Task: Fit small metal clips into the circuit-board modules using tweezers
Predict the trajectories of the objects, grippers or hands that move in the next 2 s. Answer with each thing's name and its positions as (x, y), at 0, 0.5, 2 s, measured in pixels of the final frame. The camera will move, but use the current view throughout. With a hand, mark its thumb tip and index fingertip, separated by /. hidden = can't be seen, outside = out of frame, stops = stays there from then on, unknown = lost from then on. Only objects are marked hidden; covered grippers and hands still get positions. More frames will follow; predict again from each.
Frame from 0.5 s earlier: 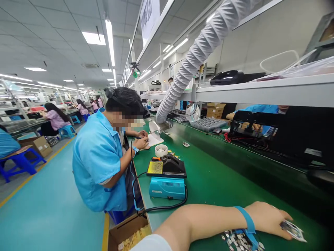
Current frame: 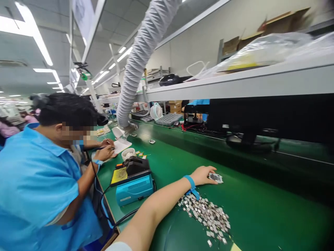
white-cased circuit-board module: (216, 178) (253, 179) outside
left hand: (220, 183)/(218, 171) (254, 188)/(253, 181) outside

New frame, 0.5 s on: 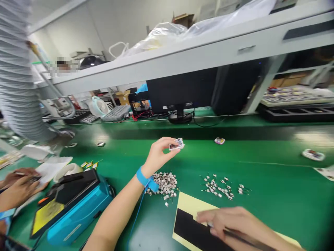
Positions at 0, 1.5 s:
white-cased circuit-board module: (176, 144) (204, 183)
left hand: (178, 150)/(178, 146) (206, 207)/(198, 202)

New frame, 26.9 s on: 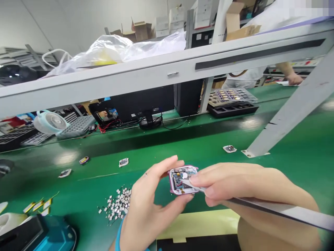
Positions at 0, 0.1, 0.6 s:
metal tweezers with white tips: (258, 206) (248, 219) (239, 196)
left hand: (188, 194)/(179, 160) (188, 193)/(185, 169) (190, 198)/(178, 201)
right hand: (243, 221)/(202, 198) (212, 225)/(192, 196) (219, 200)/(215, 194)

